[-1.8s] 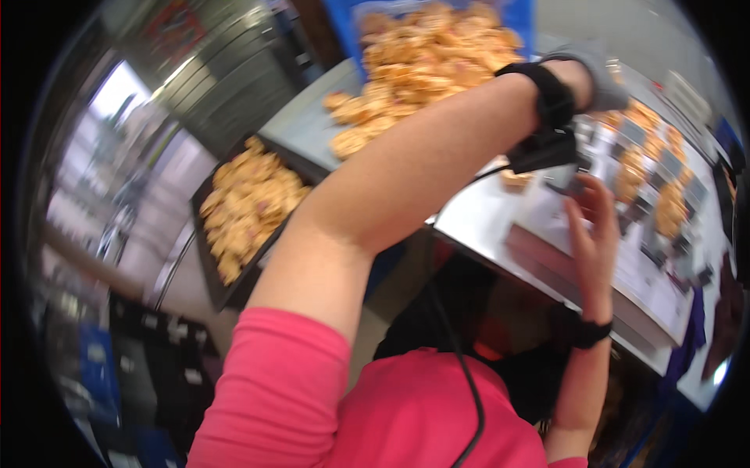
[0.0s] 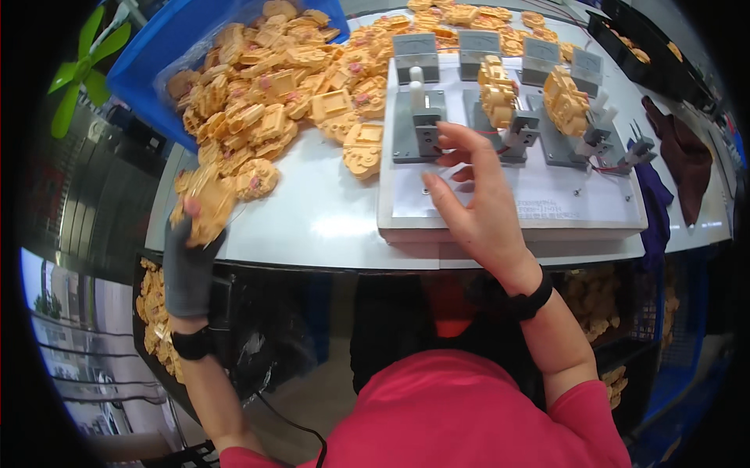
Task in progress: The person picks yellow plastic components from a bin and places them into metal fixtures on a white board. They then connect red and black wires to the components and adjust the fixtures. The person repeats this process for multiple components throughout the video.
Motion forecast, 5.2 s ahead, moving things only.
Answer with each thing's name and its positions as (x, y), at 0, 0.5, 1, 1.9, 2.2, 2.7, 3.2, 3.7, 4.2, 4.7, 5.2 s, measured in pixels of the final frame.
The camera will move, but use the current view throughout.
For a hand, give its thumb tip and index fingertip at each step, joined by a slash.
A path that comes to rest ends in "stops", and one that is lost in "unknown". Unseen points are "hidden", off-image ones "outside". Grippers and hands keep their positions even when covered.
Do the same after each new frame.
yellow plastic component: (206, 205) (346, 104) (351, 94) (354, 72) (379, 67) (409, 76) (415, 90) stops
left hand: (213, 224)/(204, 201) (298, 93)/(336, 94) (308, 83)/(345, 87) (327, 67)/(358, 75) (368, 52)/(361, 49) (412, 68)/(404, 46) (395, 110)/(384, 75) (354, 222)/(349, 193) (361, 224)/(363, 208) (357, 232)/(353, 210) (348, 240)/(327, 223)
right hand: (431, 179)/(448, 128) (429, 201)/(429, 180) (438, 179)/(448, 132) (419, 181)/(419, 146) (417, 183)/(420, 147) (421, 182)/(426, 145) (456, 176)/(460, 140) (437, 197)/(436, 182) (428, 196)/(430, 188) (519, 197)/(524, 179) (492, 201)/(506, 196)

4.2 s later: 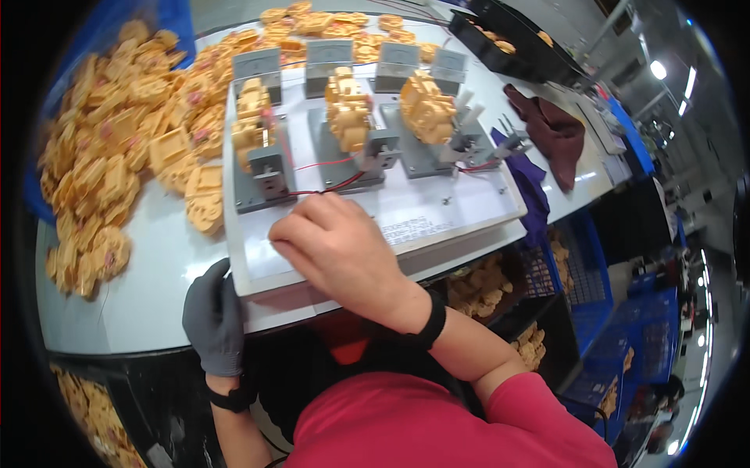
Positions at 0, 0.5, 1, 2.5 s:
left hand: (224, 283)/(222, 265) (223, 290)/(213, 266) (217, 301)/(192, 284) (216, 308)/(178, 289)
right hand: (285, 244)/(285, 236) (384, 224)/(387, 205) (354, 233)/(369, 226) (360, 234)/(372, 224)

